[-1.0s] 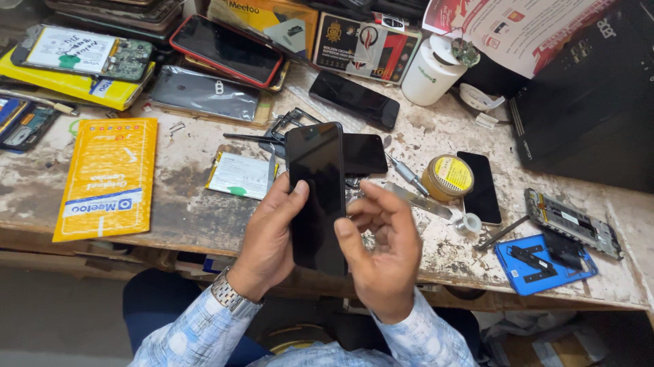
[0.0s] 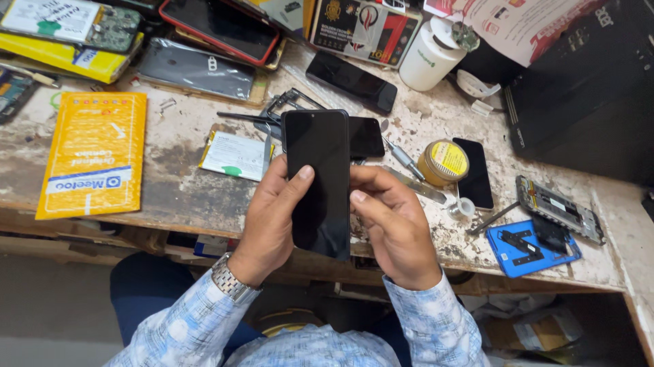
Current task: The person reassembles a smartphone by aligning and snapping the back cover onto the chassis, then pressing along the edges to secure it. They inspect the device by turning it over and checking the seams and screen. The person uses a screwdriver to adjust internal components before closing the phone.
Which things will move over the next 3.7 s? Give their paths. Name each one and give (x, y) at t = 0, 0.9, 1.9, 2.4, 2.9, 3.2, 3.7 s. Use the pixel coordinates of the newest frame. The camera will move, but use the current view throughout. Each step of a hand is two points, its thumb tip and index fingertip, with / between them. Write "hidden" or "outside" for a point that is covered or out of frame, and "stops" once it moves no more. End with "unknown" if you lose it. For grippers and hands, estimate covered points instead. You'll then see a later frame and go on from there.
black smartphone: (318, 183) (333, 190) (330, 154) (339, 148) (345, 200) (347, 198) (325, 176)
left hand: (306, 171)/(319, 153) (322, 182)/(331, 165) (321, 167)/(325, 139) (312, 146)/(295, 122) (337, 191)/(343, 182) (340, 188)/(346, 176) (301, 170)/(316, 154)
right hand: (359, 196)/(343, 172) (373, 197)/(354, 174) (336, 150)/(338, 133) (324, 135)/(325, 112) (384, 208)/(376, 189) (386, 202)/(372, 182) (396, 182)/(369, 174)

